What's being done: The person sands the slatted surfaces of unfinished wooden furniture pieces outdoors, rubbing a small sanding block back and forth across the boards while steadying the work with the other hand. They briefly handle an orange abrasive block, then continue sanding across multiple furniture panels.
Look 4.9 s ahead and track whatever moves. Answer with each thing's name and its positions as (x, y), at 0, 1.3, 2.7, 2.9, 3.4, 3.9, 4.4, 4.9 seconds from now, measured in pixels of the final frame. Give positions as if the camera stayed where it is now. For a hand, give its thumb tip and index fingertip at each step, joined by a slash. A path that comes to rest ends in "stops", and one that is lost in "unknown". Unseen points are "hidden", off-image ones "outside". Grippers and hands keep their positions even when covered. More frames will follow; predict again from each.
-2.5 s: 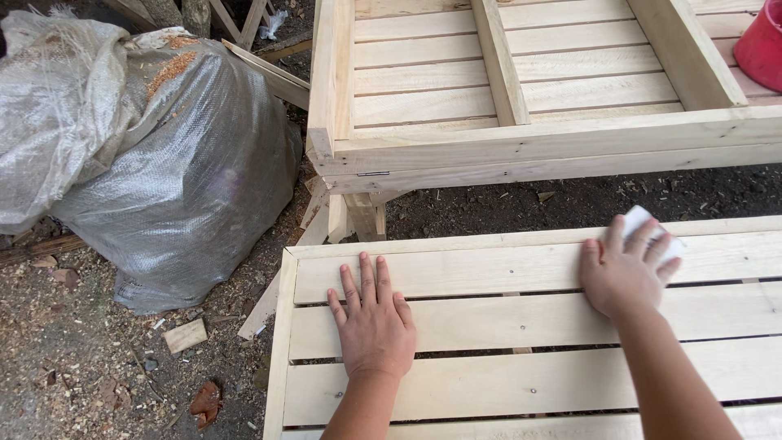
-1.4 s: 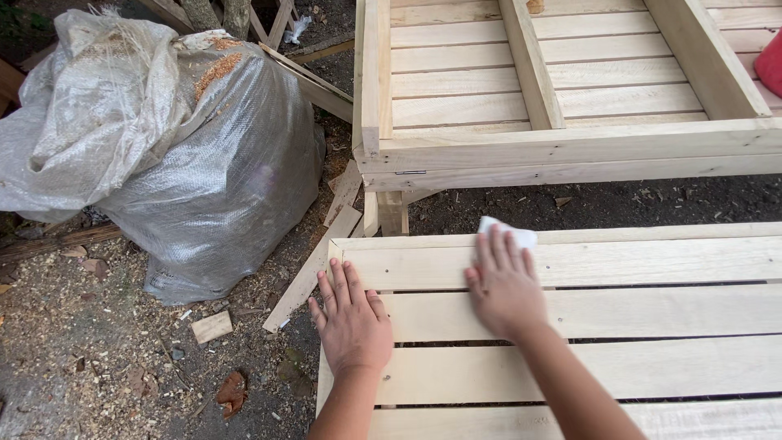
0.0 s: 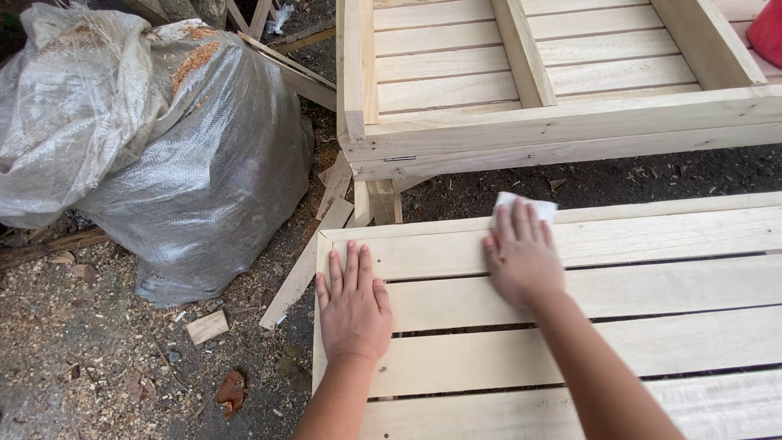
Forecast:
white-backed orange sandpaper: (524, 210) (462, 229) (436, 236) (594, 220) (427, 235) (576, 209) (733, 228) (531, 210)
right hand: (489, 235)/(507, 203) (451, 240)/(468, 212) (399, 283)/(406, 244) (544, 239)/(565, 206) (396, 278)/(406, 239) (529, 225)/(562, 198) (682, 216)/(717, 196) (494, 242)/(507, 209)

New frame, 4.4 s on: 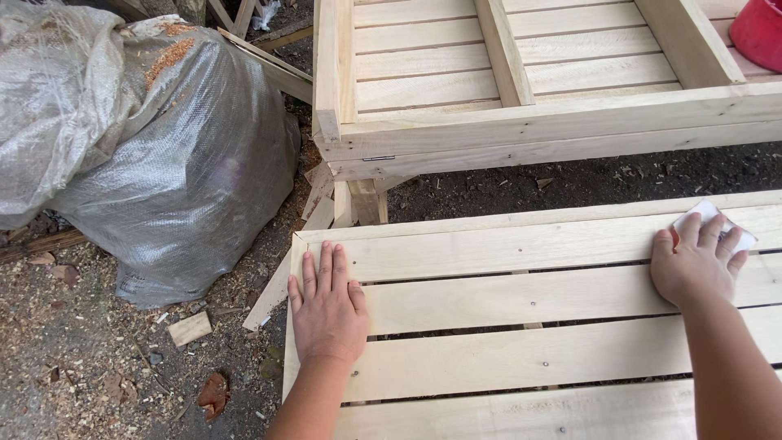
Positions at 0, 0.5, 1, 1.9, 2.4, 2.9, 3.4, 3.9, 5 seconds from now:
white-backed orange sandpaper: (712, 230) (513, 212) (395, 230) (430, 216) (403, 222) (619, 219) (622, 213) (404, 226) (603, 214)
left hand: (352, 282)/(335, 245) (353, 280)/(338, 240) (351, 279)/(327, 245) (315, 287)/(285, 265) (330, 285)/(309, 254) (335, 285)/(314, 251) (330, 286)/(310, 253) (326, 288)/(307, 256) (334, 286)/(319, 251)
right hand: (662, 218)/(697, 198) (475, 244)/(490, 210) (377, 269)/(394, 231) (405, 255)/(412, 217) (370, 263)/(393, 227) (562, 222)/(602, 202) (573, 223)/(600, 195) (373, 269)/(386, 229) (539, 216)/(578, 192)

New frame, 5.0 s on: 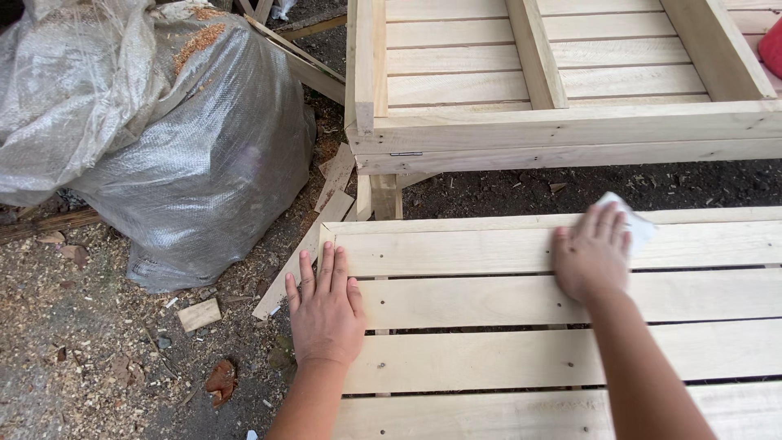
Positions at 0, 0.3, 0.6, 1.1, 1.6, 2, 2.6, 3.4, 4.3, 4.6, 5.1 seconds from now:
white-backed orange sandpaper: (623, 221) (407, 230) (678, 241) (576, 221) (418, 225) (697, 239) (698, 248) (744, 239) (498, 251) (675, 251) (488, 291)
left hand: (352, 280)/(338, 244) (350, 280)/(337, 245) (355, 281)/(338, 245) (349, 281)/(334, 245) (348, 282)/(334, 247) (349, 283)/(334, 246) (382, 287)/(362, 249) (425, 280)/(401, 238) (416, 280)/(395, 242) (428, 302)/(404, 261) (426, 298)/(403, 259)
right hand: (559, 220)/(598, 199) (378, 265)/(399, 225) (608, 226)/(645, 207) (524, 238)/(551, 211) (376, 257)/(398, 220) (641, 226)/(680, 211) (624, 240)/(656, 220) (673, 227)/(712, 209) (478, 290)/(491, 253) (671, 275)/(696, 248) (462, 342)/(464, 299)

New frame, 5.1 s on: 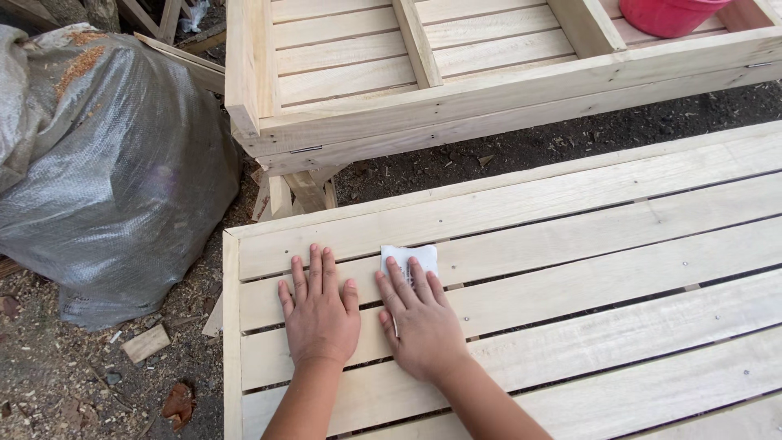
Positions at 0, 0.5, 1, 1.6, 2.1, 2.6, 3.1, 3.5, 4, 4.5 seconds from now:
white-backed orange sandpaper: (409, 264) (430, 238) (577, 218) (626, 217) (510, 220) (332, 257) (436, 221) (505, 198) (308, 218) (415, 184)
left hand: (349, 281)/(324, 248) (350, 282)/(326, 248) (350, 283)/(329, 247) (346, 282)/(326, 249) (304, 296)/(289, 261) (282, 291)/(260, 262) (288, 292)/(263, 261) (282, 290)/(248, 267) (275, 288)/(241, 272) (285, 282)/(249, 265)
right hand: (389, 315)/(390, 276) (392, 283)/(405, 243) (526, 229)/(557, 201) (574, 217)/(605, 192) (475, 244)/(498, 213) (310, 309)/(319, 268) (399, 254)/(423, 220) (471, 216)/(495, 186) (297, 260)/(307, 222) (382, 216)/(404, 182)

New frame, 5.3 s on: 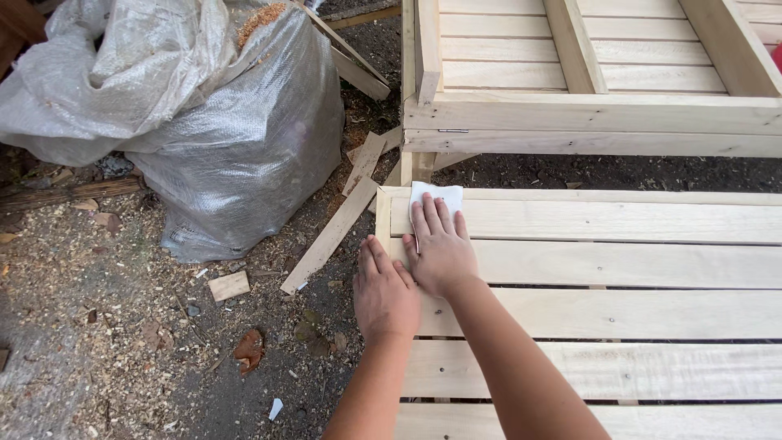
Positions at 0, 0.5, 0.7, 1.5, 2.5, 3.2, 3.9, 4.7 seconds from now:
white-backed orange sandpaper: (436, 203) (566, 190) (415, 189) (430, 193) (661, 223) (569, 223) (504, 251) (463, 256)
left hand: (401, 262)/(370, 235) (399, 278)/(366, 248) (395, 273)/(368, 243) (394, 272)/(366, 241) (406, 266)/(385, 230) (414, 287)/(389, 249) (407, 289)/(386, 251) (402, 286)/(382, 249)
right hand: (411, 237)/(423, 204) (528, 206)/(554, 180) (380, 223)/(381, 193) (402, 222)/(418, 188) (613, 222)/(644, 201) (541, 251)/(558, 218) (464, 289)/(485, 252) (455, 303)/(444, 268)

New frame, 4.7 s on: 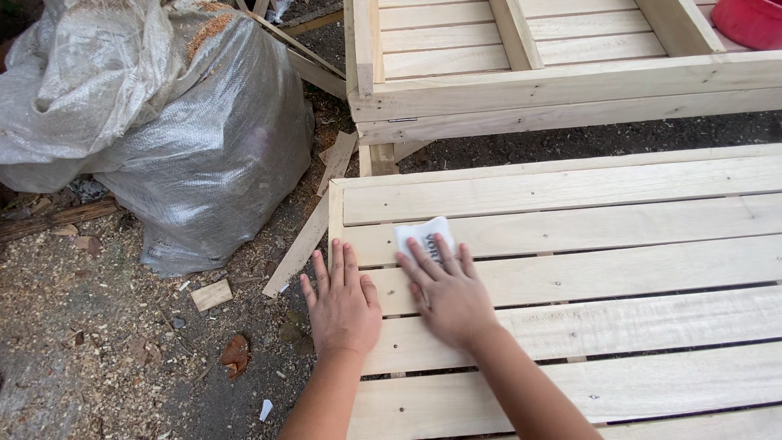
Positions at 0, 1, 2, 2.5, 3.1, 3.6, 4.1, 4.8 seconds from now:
white-backed orange sandpaper: (424, 241) (376, 246) (353, 251) (354, 238) (342, 189) (340, 183) (344, 180) (351, 219)
left hand: (365, 275)/(343, 242) (388, 262)/(375, 229) (347, 254)/(354, 241) (362, 287)/(346, 227) (362, 218)/(338, 190) (355, 204)/(328, 183) (364, 207)/(337, 181) (374, 256)/(347, 221)
right hand: (419, 286)/(408, 255) (411, 254)/(383, 246) (394, 264)/(392, 229) (360, 262)/(355, 227) (411, 251)/(414, 216) (412, 251)/(416, 216) (412, 253)/(416, 216) (409, 255)/(441, 211)

